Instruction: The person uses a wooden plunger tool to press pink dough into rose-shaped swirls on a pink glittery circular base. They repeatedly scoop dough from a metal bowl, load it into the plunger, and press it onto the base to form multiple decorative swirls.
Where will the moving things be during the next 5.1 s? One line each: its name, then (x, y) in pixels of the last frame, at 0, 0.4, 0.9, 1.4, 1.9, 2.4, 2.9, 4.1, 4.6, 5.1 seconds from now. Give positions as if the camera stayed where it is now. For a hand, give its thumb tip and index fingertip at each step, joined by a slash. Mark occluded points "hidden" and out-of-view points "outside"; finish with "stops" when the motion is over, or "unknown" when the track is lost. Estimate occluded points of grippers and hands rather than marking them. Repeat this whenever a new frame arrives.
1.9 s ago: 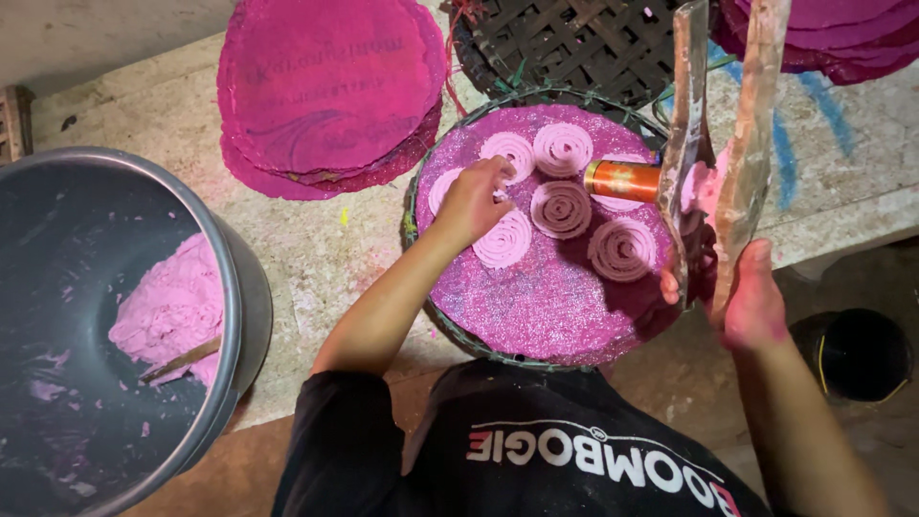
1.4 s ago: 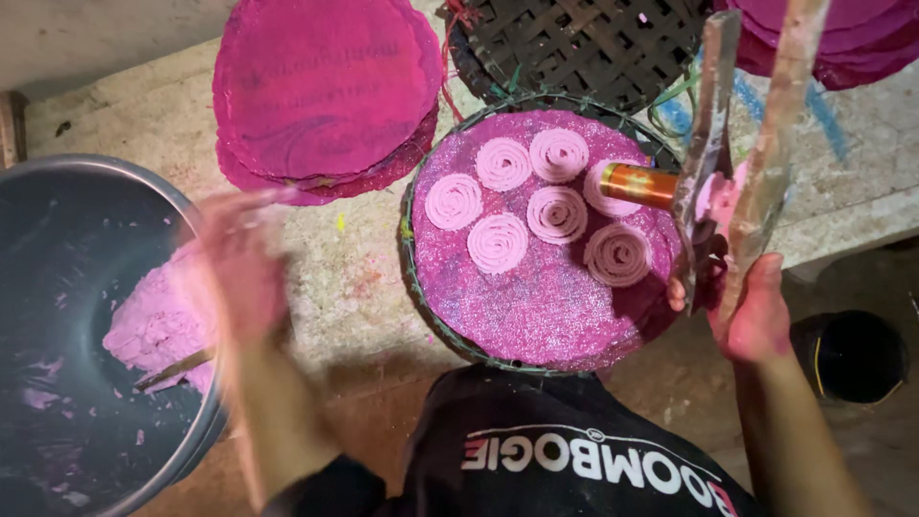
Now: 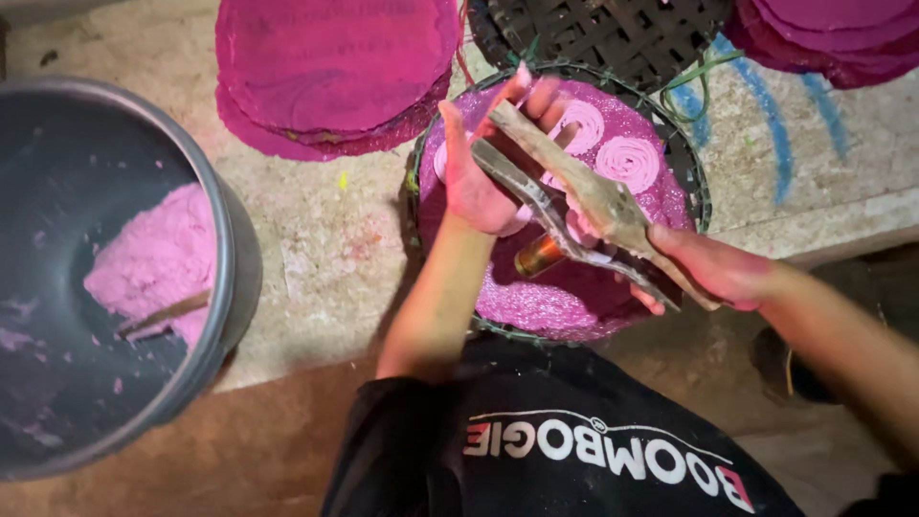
wooden dough press with orange nozzle: (592, 215) (565, 196) (560, 196) (565, 183) (588, 159) (599, 210) (554, 167) (688, 202) (694, 180) (675, 145)
left hand: (445, 110)/(518, 92) (432, 142)/(465, 153) (420, 151)/(455, 161) (406, 134)/(448, 148) (432, 116)/(472, 126) (438, 164)/(476, 175) (398, 120)/(435, 131) (525, 118)/(557, 135) (537, 87)/(566, 102) (528, 100)/(562, 89)
right hand: (659, 220)/(639, 275) (629, 197)/(629, 236) (624, 191)/(612, 210) (630, 180)/(620, 196) (655, 154)/(656, 180) (662, 199)/(676, 241) (615, 164)/(628, 189) (793, 205)/(803, 253) (778, 185)/(794, 241) (769, 156)/(750, 209)

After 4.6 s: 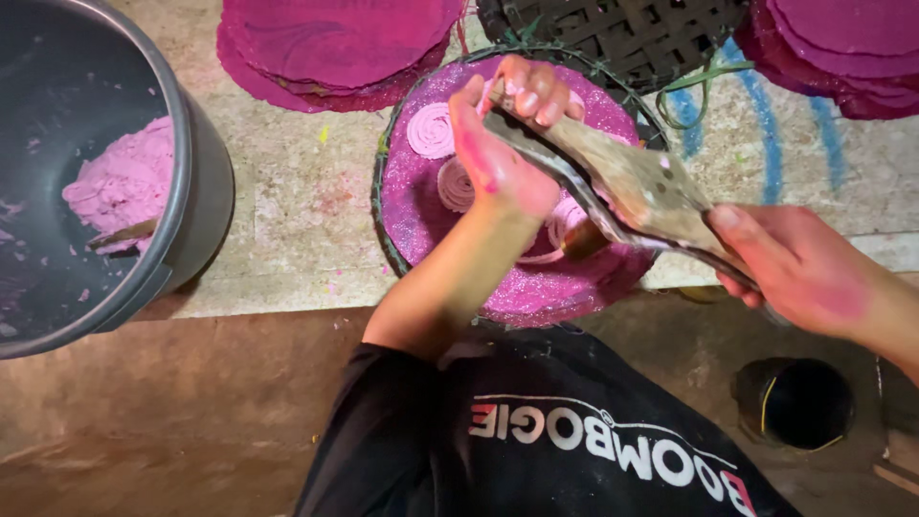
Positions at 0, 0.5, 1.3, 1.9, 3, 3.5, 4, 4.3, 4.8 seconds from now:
wooden dough press with orange nozzle: (632, 195) (631, 159) (756, 216) (733, 216) (727, 213) (730, 210) (705, 181) (689, 171) (632, 172)
pink dough swirl: (505, 244) (505, 244) (505, 244) (505, 244) (505, 244) (505, 244) (484, 242) (176, 201) hidden
left hand: (481, 78)/(510, 98) (489, 92)/(529, 87) (527, 227)/(523, 220) (497, 211)/(496, 207) (485, 215)/(491, 199) (481, 218)/(487, 192) (491, 259)/(494, 228) (207, 212)/(186, 191) (108, 233)/(83, 205)
right hand: (719, 213)/(730, 272) (716, 182)/(697, 234) (812, 264)/(722, 273) (794, 270)/(700, 278) (784, 262)/(693, 270) (783, 259)/(693, 268) (755, 236)/(669, 257) (739, 220)/(659, 251) (678, 212)/(612, 246)

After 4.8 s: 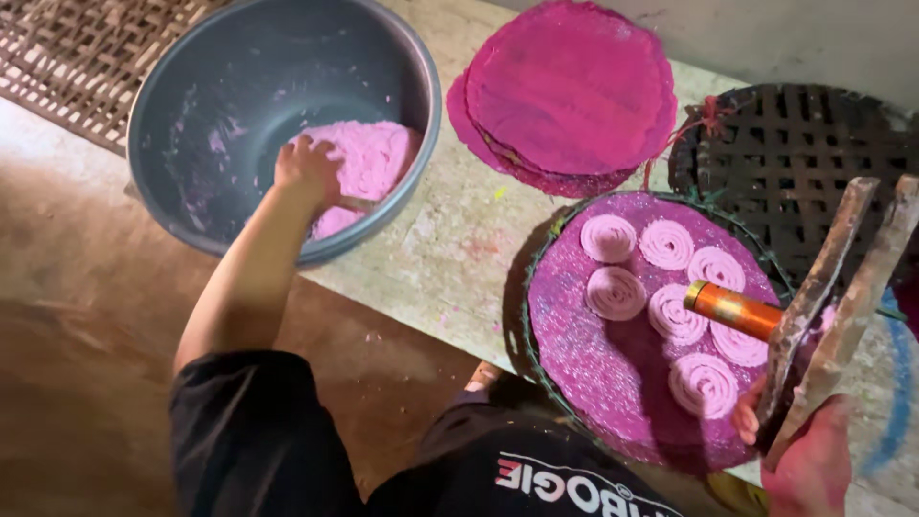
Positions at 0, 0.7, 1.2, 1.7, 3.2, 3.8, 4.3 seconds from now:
wooden dough press with orange nozzle: (811, 330) (630, 276) outside (258, 335) outside outside (44, 147)
wooden spatula: (349, 204) (349, 204) (349, 204) (349, 204) (252, 150) (264, 231) hidden
left hand: (346, 185)/(339, 159) (460, 283)/(479, 188) outside (208, 361)/(233, 323) (21, 164)/outside (6, 142)/outside (90, 177)/(73, 118)
right hand: (852, 387)/(759, 389) (678, 391)/(684, 365) outside (352, 293)/(349, 285) (258, 153)/(241, 143) (234, 214)/(243, 219) (54, 149)/(45, 134)

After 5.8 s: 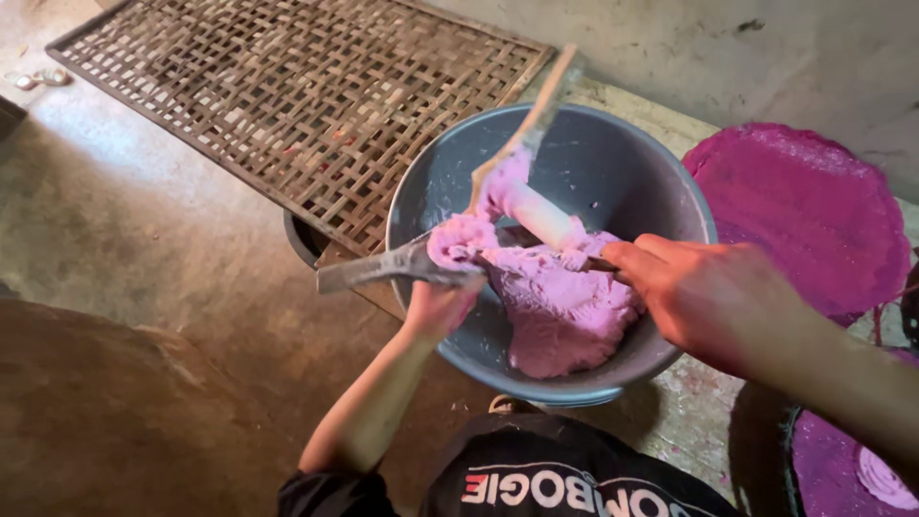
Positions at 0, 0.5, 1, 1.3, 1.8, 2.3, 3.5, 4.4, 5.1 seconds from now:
wooden dough press with orange nozzle: (467, 230) (458, 222) (462, 195) (448, 186) (776, 328) outside outside outside outside
wooden spatula: (577, 261) (556, 205) (567, 234) (526, 271) (585, 281) (648, 291) stops
left hand: (482, 268)/(477, 237) (485, 243)/(464, 197) (489, 221)/(421, 151) (457, 220)/(410, 160) (695, 380)/(719, 346) outside outside outside outside
right hand: (650, 291)/(611, 254) (629, 264)/(590, 211) (582, 281)/(573, 248) (560, 305)/(546, 274) outside/(831, 228) outside outside outside outside

